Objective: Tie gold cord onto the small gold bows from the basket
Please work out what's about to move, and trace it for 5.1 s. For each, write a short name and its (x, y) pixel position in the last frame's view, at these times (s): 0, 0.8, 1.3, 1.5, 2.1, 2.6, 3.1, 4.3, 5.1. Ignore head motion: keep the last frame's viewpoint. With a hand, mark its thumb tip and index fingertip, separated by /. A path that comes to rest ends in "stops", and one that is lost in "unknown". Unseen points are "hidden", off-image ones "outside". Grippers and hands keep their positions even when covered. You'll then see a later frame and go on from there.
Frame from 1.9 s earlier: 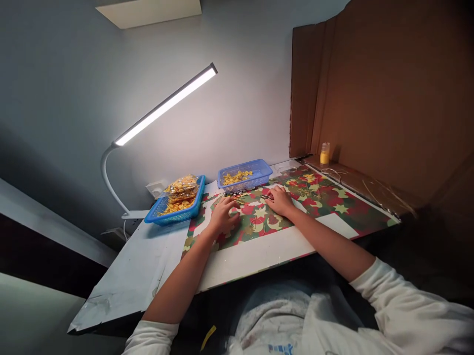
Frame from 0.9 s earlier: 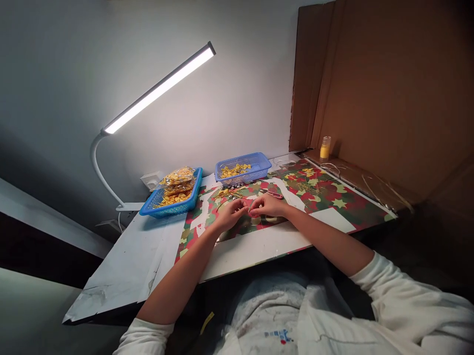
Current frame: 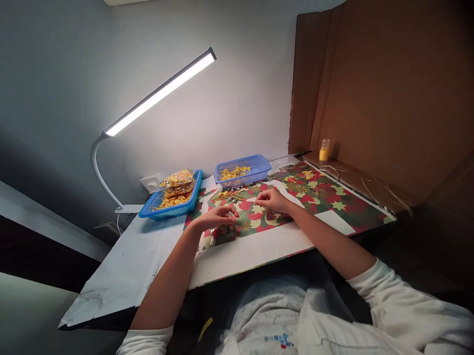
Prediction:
small gold bow: (233, 216) (225, 220) (242, 206) (242, 203) (244, 206) stops
gold cord: (247, 204) (247, 201) (240, 198) (245, 203) hidden hidden hidden (240, 200) (237, 198)
left hand: (239, 221)/(237, 219) (230, 222)/(225, 221) (246, 201)/(245, 213) (241, 198)/(244, 203) (251, 210)/(252, 214) (247, 207)/(246, 214) stops
right hand: (255, 203)/(257, 206) (252, 202)/(255, 206) (250, 206)/(252, 210) (250, 210)/(253, 214) (249, 206)/(248, 207) (247, 213)/(251, 213) (249, 208)/(251, 209) (248, 210)/(253, 211) (246, 211)/(250, 207)

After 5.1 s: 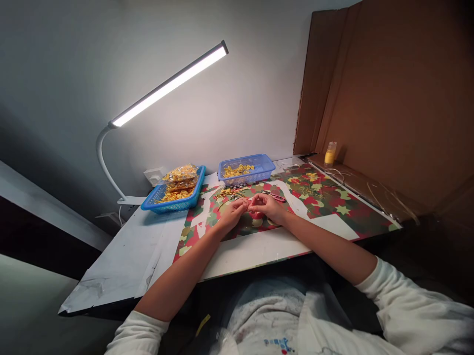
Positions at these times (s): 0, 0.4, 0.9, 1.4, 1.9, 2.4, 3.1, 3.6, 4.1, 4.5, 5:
small gold bow: (247, 204) (246, 204) (246, 205) (245, 204) (242, 201) (240, 198) (242, 199) (241, 197) (238, 197) (236, 197) (244, 203)
gold cord: (240, 196) (240, 197) (242, 200) (243, 204) (245, 207) (244, 210) (243, 205) (245, 203) (244, 201) (244, 201) hidden
left hand: (249, 204)/(246, 212) (248, 203)/(248, 209) (248, 204)/(248, 211) (247, 205)/(246, 212) (242, 199)/(241, 209) (239, 202)/(242, 202) (243, 201)/(244, 202) (241, 200)/(243, 201) (239, 200)/(240, 200) (237, 200)/(238, 201) (248, 211)/(246, 211)
right hand: (248, 209)/(253, 206) (247, 211)/(251, 210) (248, 210)/(251, 211) (249, 210)/(251, 211) (250, 210)/(251, 213) (250, 222)/(251, 221) (243, 209)/(247, 213) (249, 209)/(252, 213) stops

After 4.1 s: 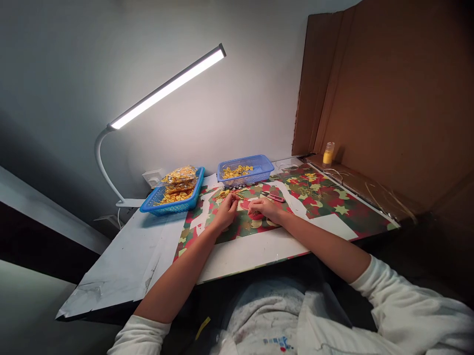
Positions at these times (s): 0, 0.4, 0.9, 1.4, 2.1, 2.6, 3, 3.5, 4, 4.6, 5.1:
small gold bow: (237, 198) (236, 198) (244, 204) (245, 206) (246, 205) (244, 203) (244, 203) (245, 204) (242, 205) (250, 202) (246, 202)
left hand: (238, 201)/(239, 201) (236, 201)/(237, 202) (248, 212)/(245, 212) (251, 211)/(248, 213) (247, 207)/(243, 215) (245, 205)/(239, 213) (245, 205)/(239, 214) (245, 205)/(238, 213) (242, 207)/(235, 212) (252, 204)/(255, 204) (248, 201)/(245, 209)
right hand: (250, 210)/(250, 215) (251, 210)/(250, 215) (249, 209)/(249, 213) (250, 208)/(251, 213) (249, 208)/(249, 212) (250, 209)/(250, 214) (251, 205)/(251, 212) (251, 209)/(251, 214) (253, 209)/(254, 213) (252, 203)/(251, 205) (263, 196)/(267, 196)

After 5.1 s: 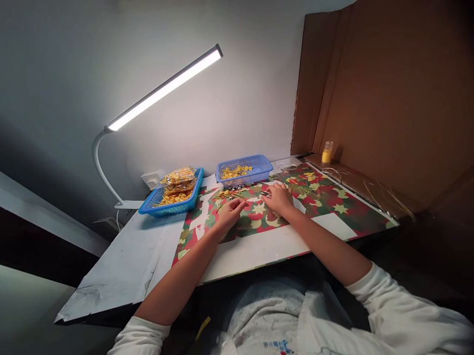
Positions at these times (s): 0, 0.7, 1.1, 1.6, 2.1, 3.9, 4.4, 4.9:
red thread snips: (266, 194) (266, 191) (250, 199) (249, 200) (249, 200) (271, 194) stops
small gold bow: (245, 202) (243, 201) (239, 200) (240, 201) (240, 200) (226, 196) stops
left hand: (247, 202)/(245, 209) (244, 200)/(244, 205) (241, 198)/(241, 204) (243, 200)/(242, 207) (244, 200)/(243, 207) (230, 194)/(231, 199) stops
right hand: (262, 196)/(266, 196) (264, 191)/(265, 194) (251, 199)/(255, 201) (249, 200)/(253, 202) (250, 201)/(253, 202) (291, 207)/(287, 191) (291, 211)/(283, 196) (294, 234)/(279, 215)

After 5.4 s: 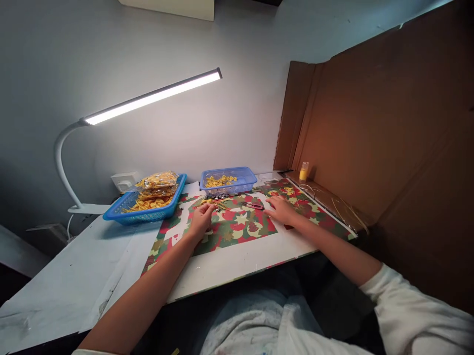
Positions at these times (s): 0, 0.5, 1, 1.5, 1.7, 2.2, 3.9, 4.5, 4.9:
red thread snips: (255, 206) (240, 207) (230, 217) stops
loose gold cord strand: hidden hidden hidden hidden hidden hidden (267, 181) (282, 168) (286, 157)
left hand: (217, 204)/(215, 210) (217, 204)/(216, 210) (217, 205)/(216, 212) (217, 207)/(217, 213) (217, 207)/(217, 212) (217, 207)/(218, 213) (225, 209)/(224, 217) stops
right hand: (264, 210)/(265, 204) (241, 207)/(246, 211) (269, 206)/(269, 194) (284, 203)/(272, 208) (289, 197)/(281, 193) (282, 197)/(277, 197) (260, 177)/(264, 181) (274, 152)/(282, 158) (284, 132)/(287, 138)

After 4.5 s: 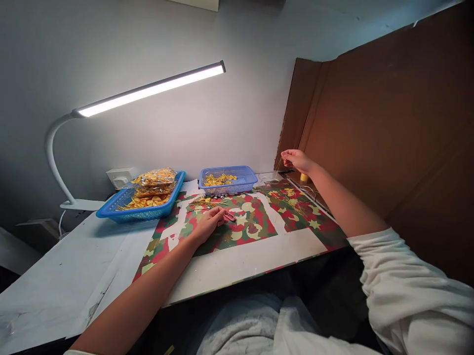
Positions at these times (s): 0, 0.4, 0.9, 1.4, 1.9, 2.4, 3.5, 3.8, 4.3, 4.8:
small gold bow: hidden hidden hidden hidden hidden (224, 212) (224, 218) (221, 217) (222, 219) (201, 207)
loose gold cord strand: (284, 168) (289, 157) (271, 148) hidden hidden hidden hidden hidden hidden hidden
left hand: (227, 210)/(224, 217) (228, 210)/(225, 217) (228, 210)/(225, 219) (228, 210)/(226, 218) (227, 210)/(226, 216) (227, 209)/(221, 218) (225, 216)/(224, 221) (224, 217)/(221, 225) (226, 222)/(219, 230) (200, 208)/(205, 204)
right hand: (276, 152)/(284, 158) (288, 131)/(290, 138) (266, 133)/(267, 136) (263, 137)/(265, 141) (258, 166)/(256, 162) (226, 213)/(224, 212) (246, 192)/(248, 196) (248, 195)/(251, 199) (226, 220)/(223, 224) (234, 210)/(234, 214)

